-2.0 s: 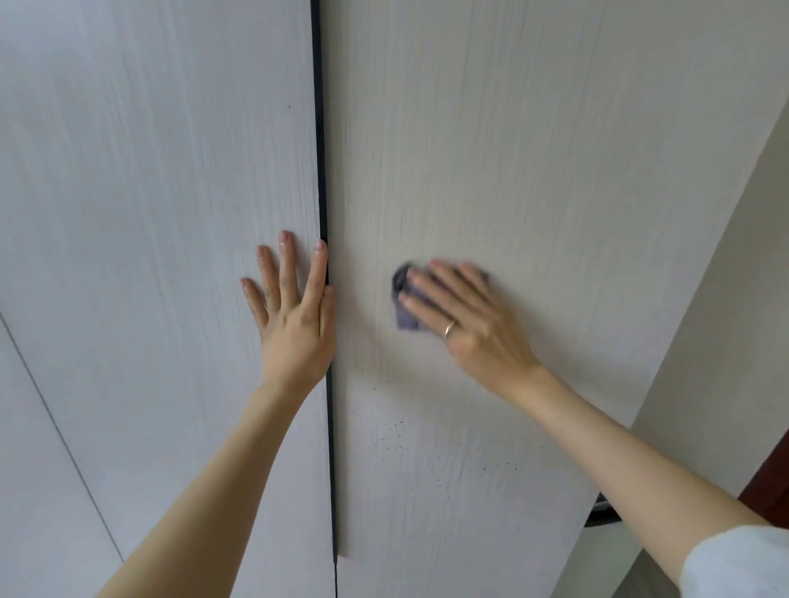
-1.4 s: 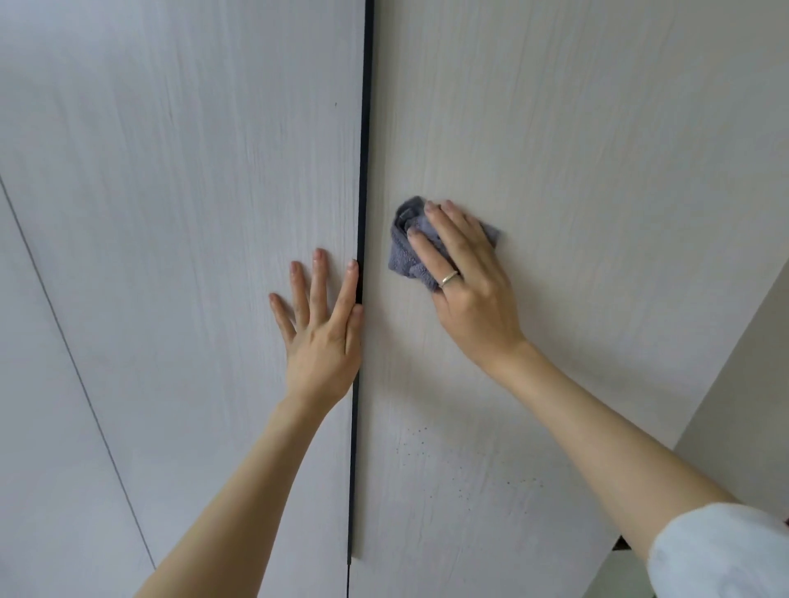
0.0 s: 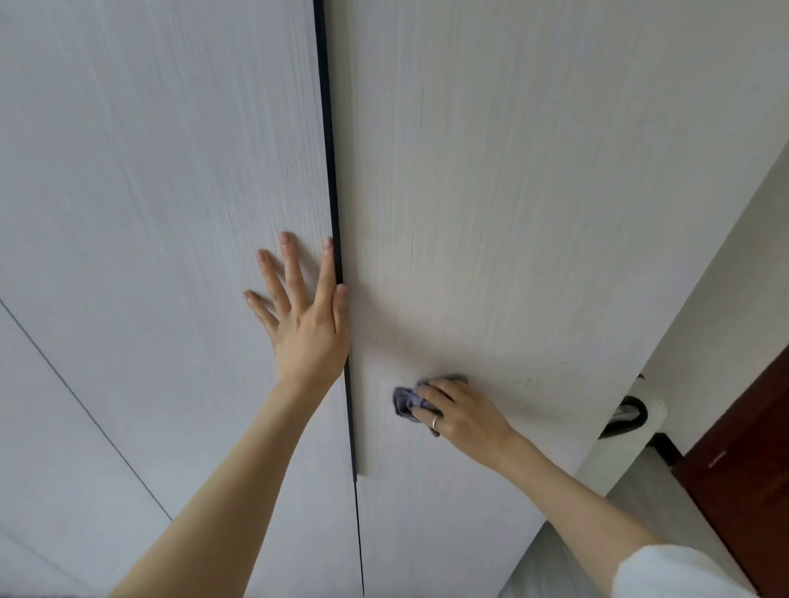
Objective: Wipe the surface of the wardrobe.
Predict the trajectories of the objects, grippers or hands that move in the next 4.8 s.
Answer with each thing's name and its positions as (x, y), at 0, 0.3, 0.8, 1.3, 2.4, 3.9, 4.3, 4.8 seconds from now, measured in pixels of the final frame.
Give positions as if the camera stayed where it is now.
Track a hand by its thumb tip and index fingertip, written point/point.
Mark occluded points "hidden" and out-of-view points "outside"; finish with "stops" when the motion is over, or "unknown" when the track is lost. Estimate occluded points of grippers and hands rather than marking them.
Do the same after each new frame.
purple-gray cleaning cloth: (423, 399) (471, 309) (509, 370) (536, 413) (599, 383) (521, 459) (471, 465) (541, 398)
left hand: (335, 286)/(321, 239) (336, 295)/(322, 251) (337, 299)/(322, 256) (339, 304)/(323, 262) (339, 315)/(324, 273) (346, 407)/(341, 378) (348, 412)/(342, 382) (347, 418)/(341, 390)
right hand: (438, 405)/(420, 400) (473, 315)/(466, 299) (513, 379)/(506, 359) (527, 418)/(540, 402) (581, 394)/(602, 378) (520, 456)/(517, 450) (460, 476)/(468, 447) (532, 406)/(545, 388)

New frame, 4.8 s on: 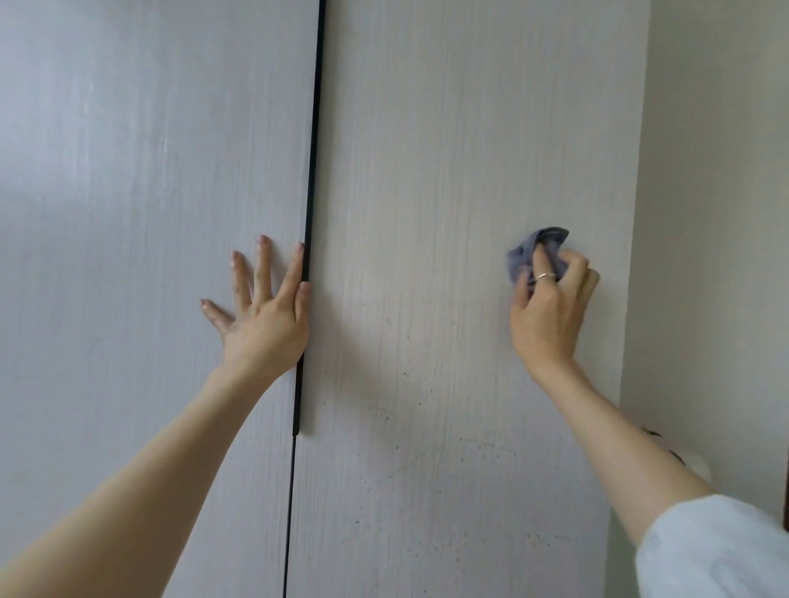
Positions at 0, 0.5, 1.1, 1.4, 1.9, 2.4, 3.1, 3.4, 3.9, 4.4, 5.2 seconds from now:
purple-gray cleaning cloth: (538, 258) (478, 256) (356, 283) (336, 318) (320, 496) (379, 564) (491, 388) (505, 490) (583, 327) (589, 464) (543, 543)
left hand: (301, 283)/(299, 240) (304, 284)/(302, 244) (301, 289)/(301, 246) (298, 297)/(300, 253) (297, 339)/(296, 295) (295, 381)/(292, 337) (294, 389)/(290, 346) (296, 392)/(289, 348) (296, 394)/(288, 352) (294, 421)/(288, 376) (289, 499)/(282, 453)
right hand: (530, 270)/(540, 247) (464, 272)/(473, 243) (357, 299)/(356, 279) (351, 324)/(338, 302) (340, 483)/(320, 479) (384, 552)/(372, 544) (502, 399)/(486, 377) (518, 497)/(493, 473) (597, 347)/(579, 318) (595, 491)/(581, 461) (545, 560)/(540, 528)

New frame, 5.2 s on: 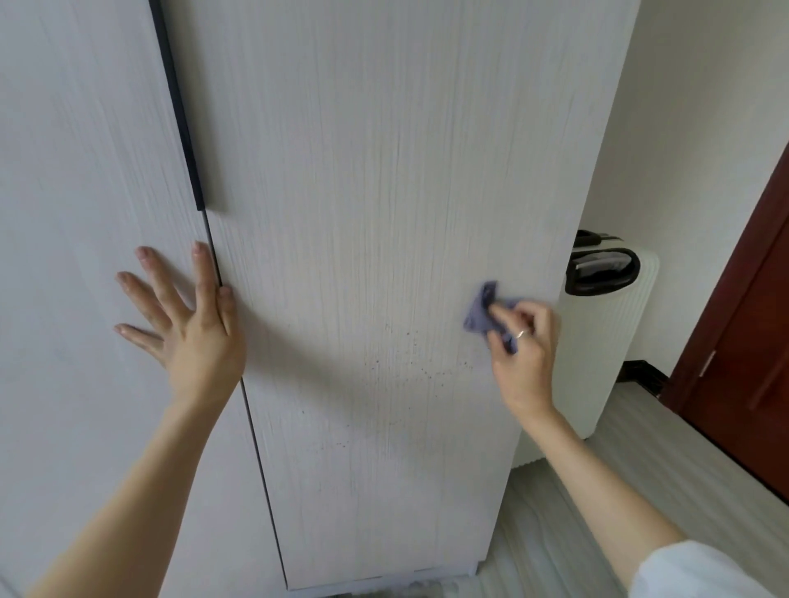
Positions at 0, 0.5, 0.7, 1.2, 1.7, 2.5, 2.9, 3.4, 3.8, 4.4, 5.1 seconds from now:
purple-gray cleaning cloth: (493, 316) (470, 287) (412, 418) (370, 376) (399, 272) (285, 414) (275, 312) (284, 479) (285, 447) (327, 455) (393, 503)
left hand: (220, 288)/(199, 241) (221, 292)/(198, 245) (219, 294)/(199, 247) (220, 298)/(202, 252) (221, 299)/(202, 253) (216, 324)/(205, 278) (214, 343)/(206, 302) (209, 386)/(198, 348) (216, 411)/(198, 376) (237, 444)/(206, 418) (258, 468)/(225, 445)
right hand: (494, 330)/(491, 304) (470, 297)/(468, 273) (410, 419)/(397, 412) (374, 372)/(367, 362) (402, 279)/(398, 250) (291, 399)/(276, 397) (288, 310)/(266, 288) (293, 464)/(283, 467) (293, 437)/(273, 426) (336, 451)/(317, 443) (403, 492)/(383, 490)

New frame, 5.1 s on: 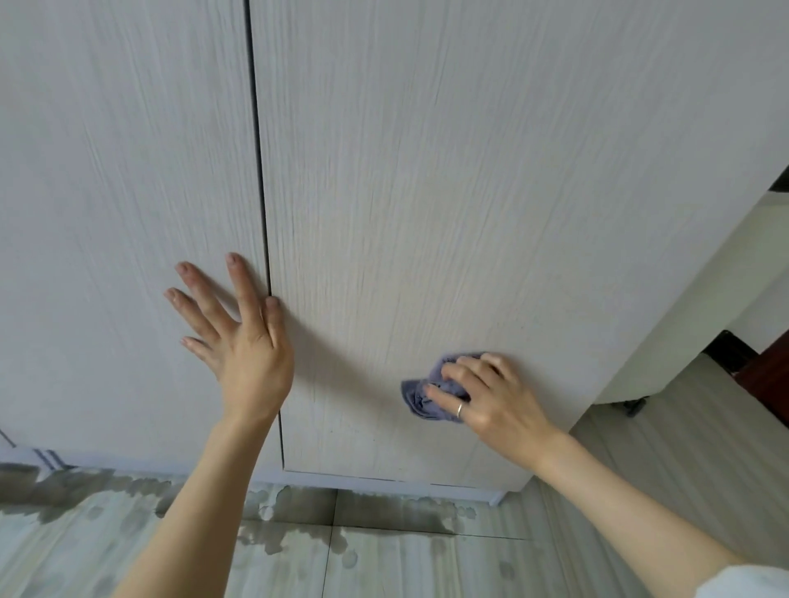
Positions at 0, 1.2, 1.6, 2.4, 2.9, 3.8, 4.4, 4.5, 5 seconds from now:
purple-gray cleaning cloth: (440, 390) (573, 367) (553, 393) (477, 442) (440, 456) (383, 454) (354, 420) (348, 461) (311, 433)
left hand: (266, 295)/(223, 249) (268, 303)/(227, 257) (271, 307)/(228, 265) (269, 308)/(228, 271) (268, 307)/(226, 274) (269, 304)/(228, 272) stops
right hand: (456, 378)/(428, 372) (589, 389)/(574, 351) (552, 407)/(560, 385) (470, 426)/(487, 433) (431, 441)/(433, 438) (367, 439)/(386, 447) (344, 408)/(358, 415) (336, 442)/(355, 453) (303, 424)/(317, 428)

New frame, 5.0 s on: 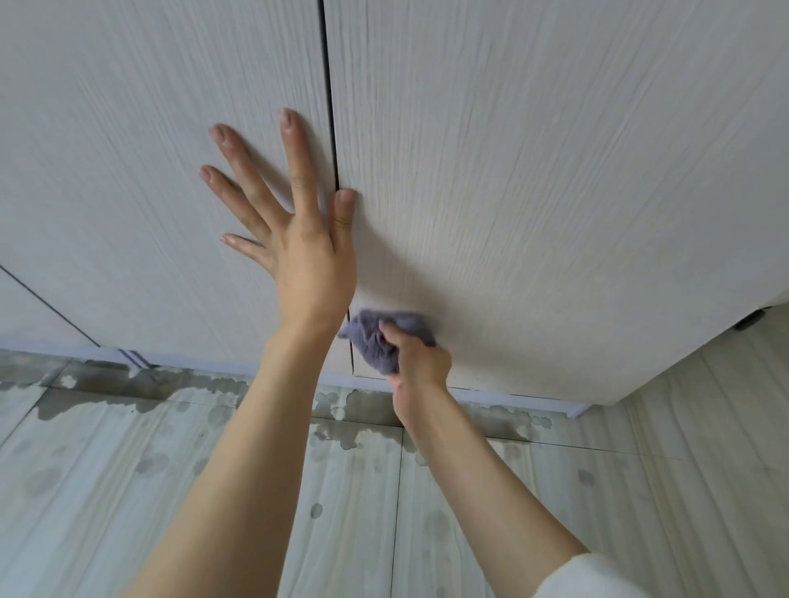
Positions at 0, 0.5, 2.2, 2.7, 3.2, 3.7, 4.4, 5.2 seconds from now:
purple-gray cleaning cloth: (383, 339) (372, 368) (637, 420) (523, 405) (372, 386) (390, 404) (369, 372) (310, 38)
left hand: (343, 176)/(274, 124) (341, 184)/(273, 140) (334, 213)/(279, 182) (335, 216)/(284, 178) (339, 255)/(314, 192) (292, 326)/(290, 286) (345, 357)/(357, 323) (108, 256)/(126, 226)
right hand: (374, 330)/(389, 334) (359, 363)/(369, 359) (622, 417)/(645, 425) (508, 408)/(528, 403) (371, 390)/(374, 380) (390, 408)/(394, 397) (370, 356)/(361, 332) (337, 50)/outside

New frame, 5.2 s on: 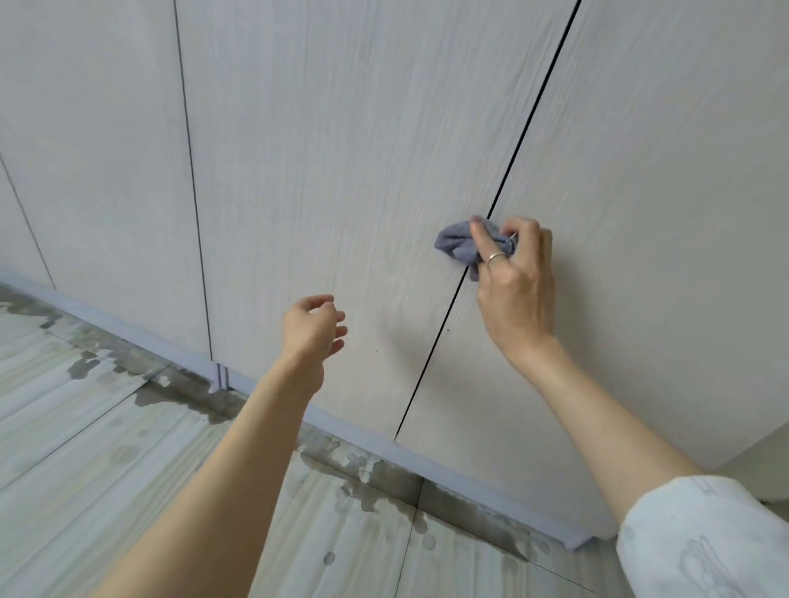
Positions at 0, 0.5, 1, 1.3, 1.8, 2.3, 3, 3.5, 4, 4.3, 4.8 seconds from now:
purple-gray cleaning cloth: (475, 245) (442, 303) (383, 389) (407, 198) (412, 262) (390, 285) (492, 133) outside hidden hidden hidden
left hand: (324, 309)/(334, 296) (289, 321)/(298, 305) (262, 323)/(271, 302) (266, 314)/(270, 295) (260, 310)/(265, 291) (286, 291)/(291, 271) (335, 158)/(342, 135) outside unknown
right hand: (485, 252)/(479, 216) (455, 297)/(440, 280) (388, 385)/(386, 379) (429, 195)/(421, 177) (435, 250)/(423, 238) (409, 261)/(400, 272) (522, 140)/(511, 97) outside unknown

